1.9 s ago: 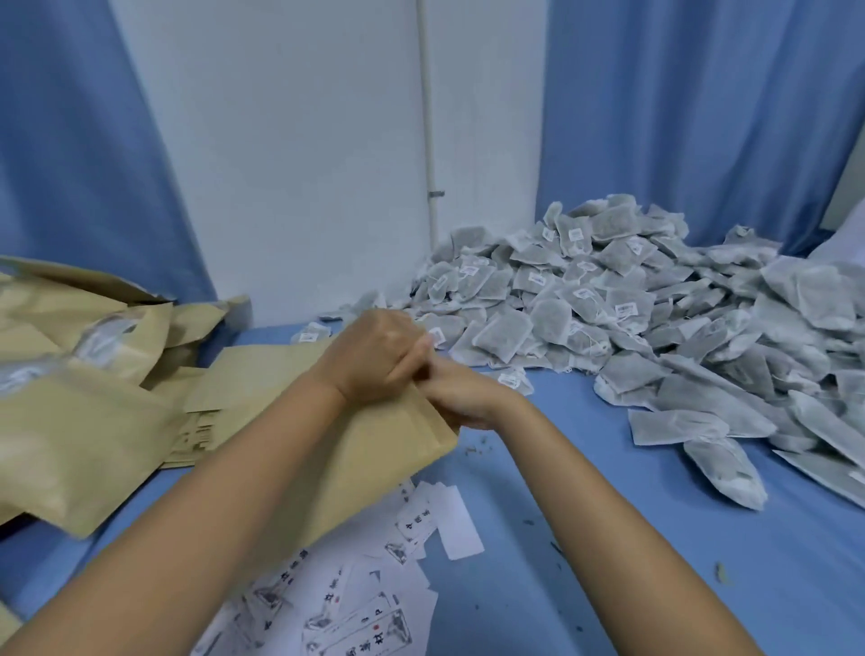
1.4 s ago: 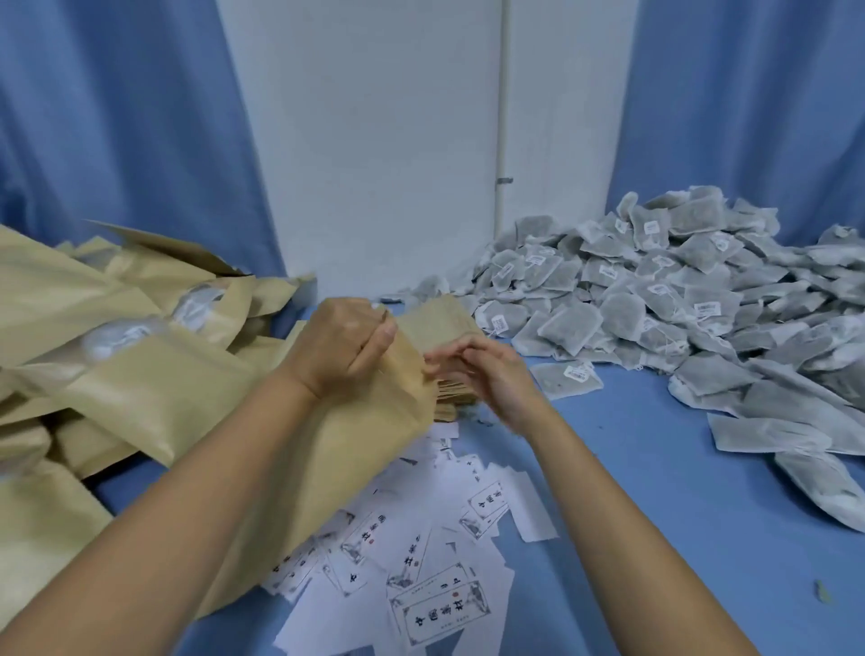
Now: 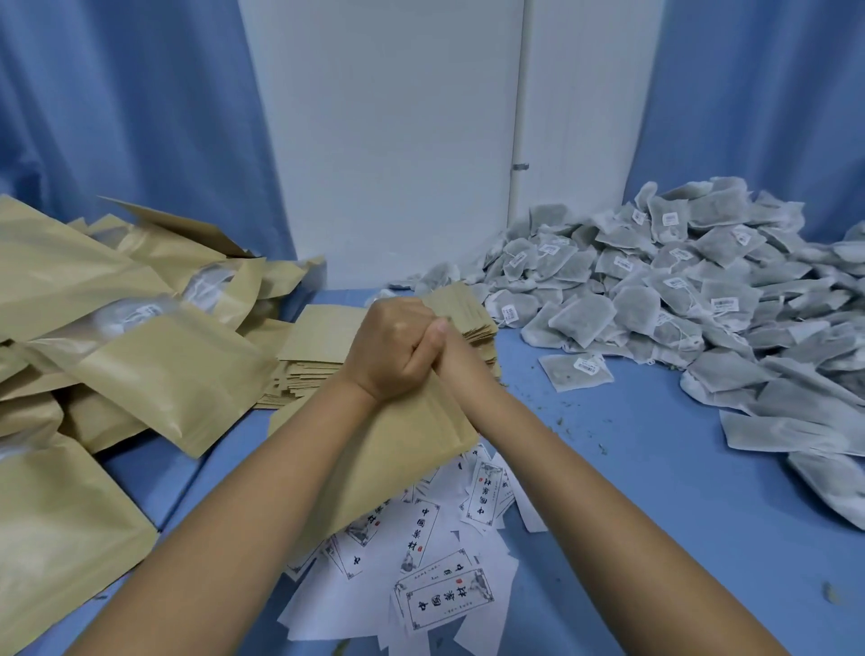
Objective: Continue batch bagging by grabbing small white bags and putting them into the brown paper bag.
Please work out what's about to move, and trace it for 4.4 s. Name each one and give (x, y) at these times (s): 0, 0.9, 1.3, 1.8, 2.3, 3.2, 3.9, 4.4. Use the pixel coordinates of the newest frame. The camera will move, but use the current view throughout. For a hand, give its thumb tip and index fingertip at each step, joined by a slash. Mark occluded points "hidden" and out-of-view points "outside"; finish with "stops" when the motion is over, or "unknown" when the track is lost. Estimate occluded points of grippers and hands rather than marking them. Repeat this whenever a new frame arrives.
brown paper pouch: (378, 453) (306, 404) (431, 296) (433, 347) (431, 353) (429, 352) (440, 352) (444, 352)
left hand: (441, 311)/(423, 348) (499, 391)/(470, 400) (403, 374)/(355, 357) (412, 413)/(410, 413) (410, 417)/(407, 416) (415, 418)/(413, 414) (424, 412)/(424, 418) (422, 412)/(434, 427)
right hand: (413, 340)/(421, 362) (442, 330)/(465, 346) (499, 351)/(497, 342) (498, 388)/(504, 390) (501, 385)/(501, 387) (474, 393)/(486, 414) (463, 399)/(467, 412) (436, 419)/(435, 426)

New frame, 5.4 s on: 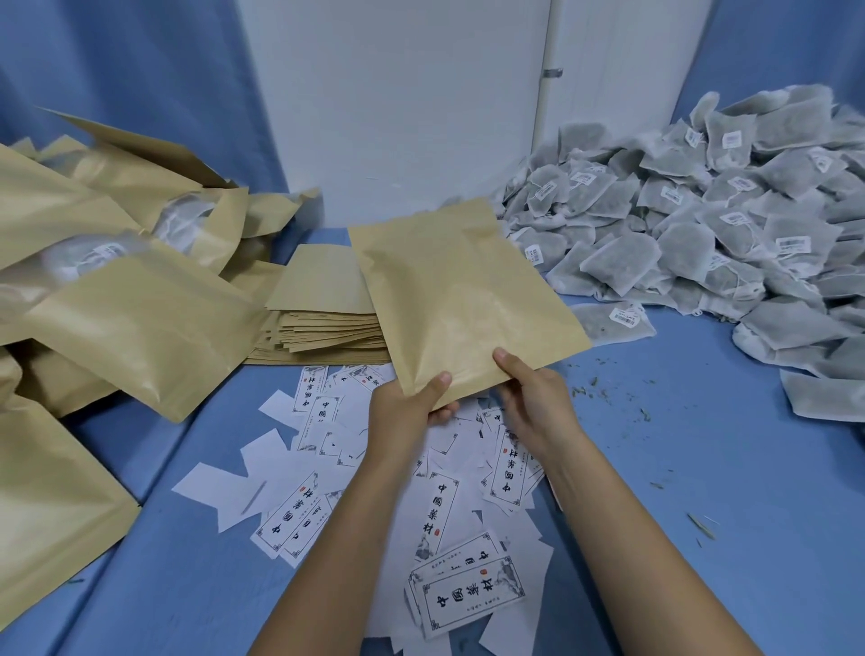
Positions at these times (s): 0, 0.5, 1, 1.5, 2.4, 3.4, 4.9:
brown paper pouch: (462, 300) (463, 303) (437, 277) (144, 258) hidden hidden hidden
brown paper pouch: (322, 280) (322, 280) (322, 280) (322, 280) (322, 280) (451, 418) (446, 445)
left hand: (446, 374)/(442, 376) (423, 368)/(433, 369) (370, 343)/(379, 316) (66, 374)/(80, 346) (161, 255)/(176, 253) (483, 477)/(483, 429) (520, 385)/(519, 405)
right hand: (494, 355)/(495, 354) (524, 344)/(524, 340) (508, 338)/(506, 345) (254, 335)/(253, 320) (186, 284)/(154, 274) (544, 376)/(526, 367) (541, 397)/(529, 398)

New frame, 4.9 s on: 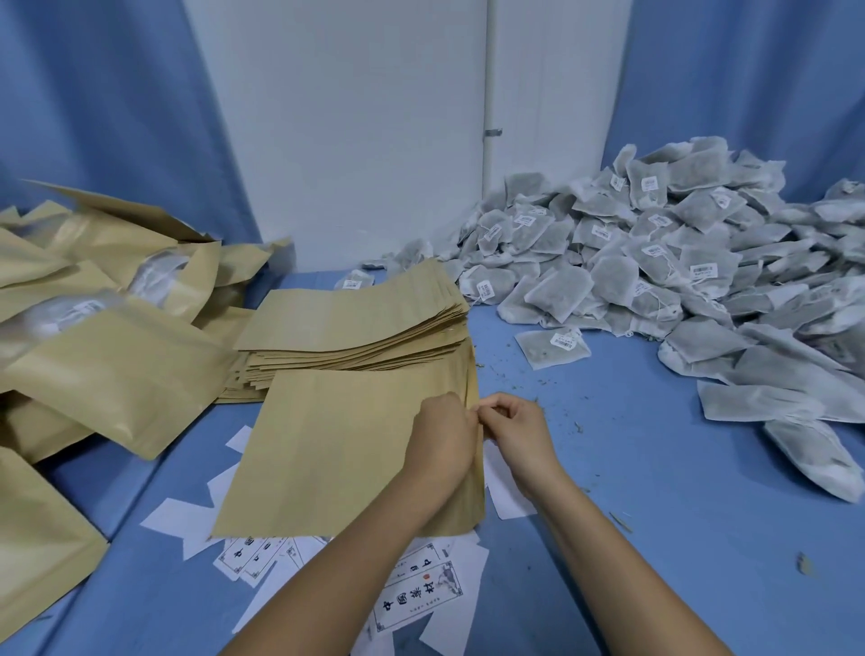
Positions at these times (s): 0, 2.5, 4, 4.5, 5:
brown paper pouch: (351, 446) (474, 375) (519, 297) (449, 365) (447, 385)
bunch of white tea bags: hidden hidden (602, 270) (521, 322) (472, 325)
left hand: (459, 406)/(458, 424) (535, 310)/(486, 336) (537, 296)/(505, 324) (466, 266)/(471, 307) (467, 267)/(468, 305)
right hand: (479, 416)/(467, 417) (526, 332)/(504, 337) (583, 295)/(578, 272) (518, 364)/(507, 359) (464, 339)/(450, 336)

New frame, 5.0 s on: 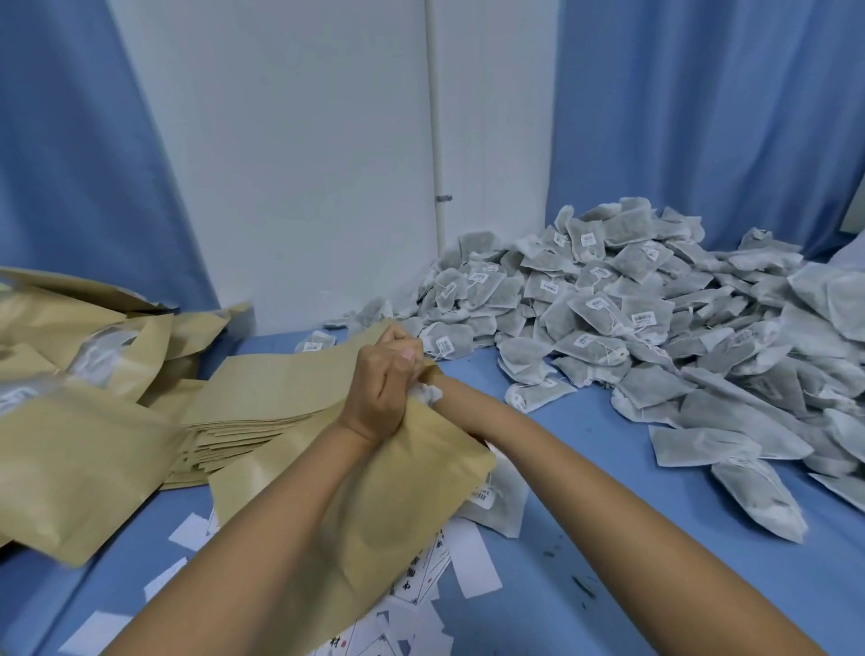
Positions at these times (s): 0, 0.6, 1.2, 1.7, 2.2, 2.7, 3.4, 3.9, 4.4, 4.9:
brown paper pouch: (358, 507) (337, 479) (389, 476) (377, 478) (349, 487) (255, 489) (251, 491) (294, 492) (321, 444) (253, 409)
white tea bag with tag: (497, 498) (497, 498) (500, 410) (506, 423) (451, 399) hidden hidden hidden hidden hidden
left hand: (411, 342)/(414, 379) (411, 342)/(385, 379) (472, 357)/(451, 385) (461, 355)/(434, 384) (400, 333)/(385, 375) (313, 337)/(291, 375) (309, 340)/(290, 382) (344, 340)/(331, 381) (357, 323)/(347, 352) (416, 381)/(425, 370)
right hand: (418, 407)/(404, 404) (455, 402)/(444, 396) (497, 401)/(527, 388) (498, 432)/(524, 417) (445, 425)/(427, 405) (344, 402)/(333, 401) (403, 394)/(392, 393) (321, 397)/(314, 396) (358, 350)/(318, 411) (395, 355)/(381, 354)

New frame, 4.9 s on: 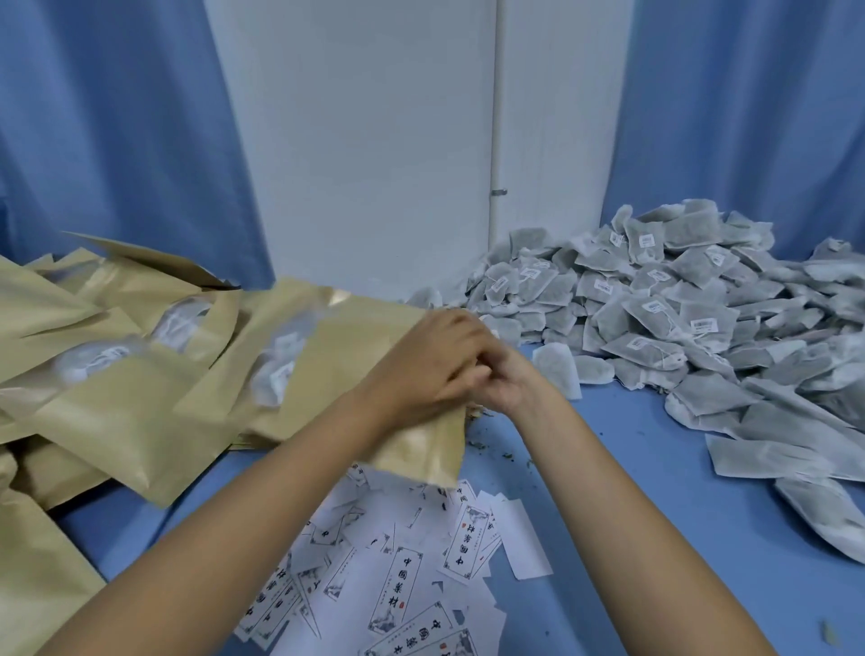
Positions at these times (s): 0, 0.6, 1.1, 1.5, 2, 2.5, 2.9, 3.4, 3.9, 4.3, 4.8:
brown paper pouch: (331, 379) (410, 372) (413, 374) (418, 371) (418, 371) (424, 371) (427, 376) (426, 376) (430, 376) (426, 376) (420, 374)
left hand: (488, 364)/(493, 355) (400, 438)/(395, 429) (395, 439)/(386, 430) (402, 439)/(401, 428) (407, 437)/(409, 429) (418, 439)/(415, 427) (424, 443)/(423, 447) (421, 446)/(425, 453) (415, 445)/(417, 441) (401, 444)/(403, 436) (372, 428)/(379, 427)
right hand: (460, 341)/(449, 338) (479, 403)/(478, 405) (473, 409)/(474, 413) (463, 416)/(467, 417) (452, 422)/(454, 431) (443, 429)/(448, 442) (437, 431)/(444, 444) (430, 440)/(450, 456) (456, 420)/(458, 425) (496, 407)/(501, 412) (499, 412)/(495, 413)

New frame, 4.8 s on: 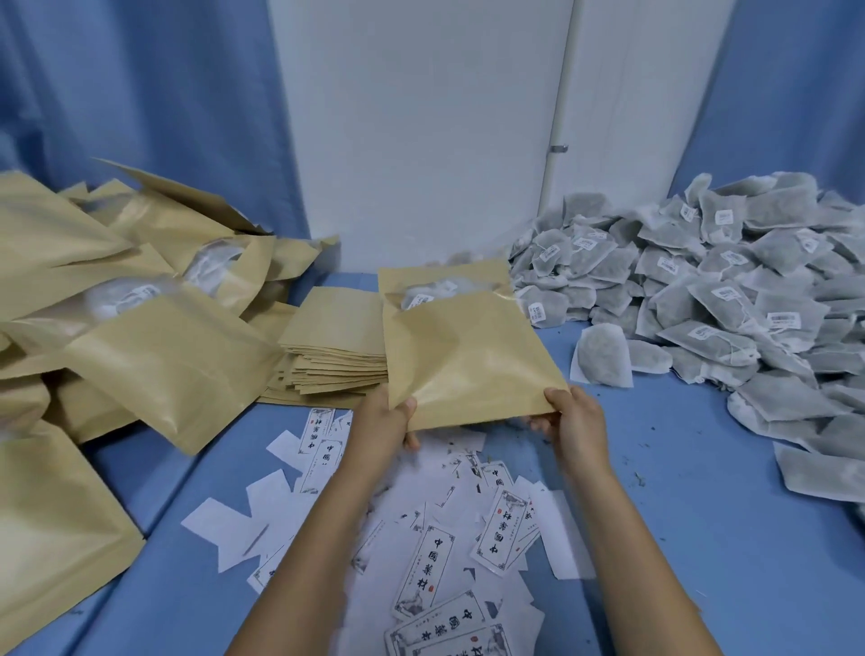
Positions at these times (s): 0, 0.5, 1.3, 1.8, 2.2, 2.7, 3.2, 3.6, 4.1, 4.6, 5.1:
brown paper pouch: (464, 345) (300, 296) hidden hidden hidden hidden hidden hidden hidden hidden hidden
brown paper pouch: (338, 321) (338, 321) (338, 321) (338, 321) (382, 344) (451, 447) (454, 455) (458, 460) (462, 452) (466, 476) (480, 501)
left hand: (407, 397)/(415, 397) (208, 340)/(217, 307) (86, 230)/(102, 253) (299, 326)/(300, 322) (408, 398)/(407, 374) (513, 443)/(497, 453) (563, 400)/(540, 415) (553, 409)/(543, 424) (540, 388)/(536, 396) (560, 406)/(566, 422) (581, 395)/(564, 425)
right hand: (547, 394)/(543, 395) (383, 334)/(393, 316) (102, 299)/(99, 301) (320, 361)/(341, 328) (427, 394)/(424, 396) (547, 417)/(534, 412) (566, 414)/(536, 414) (569, 418)/(549, 431) (565, 418)/(559, 440) (572, 430)/(562, 429) (565, 449)/(567, 449)

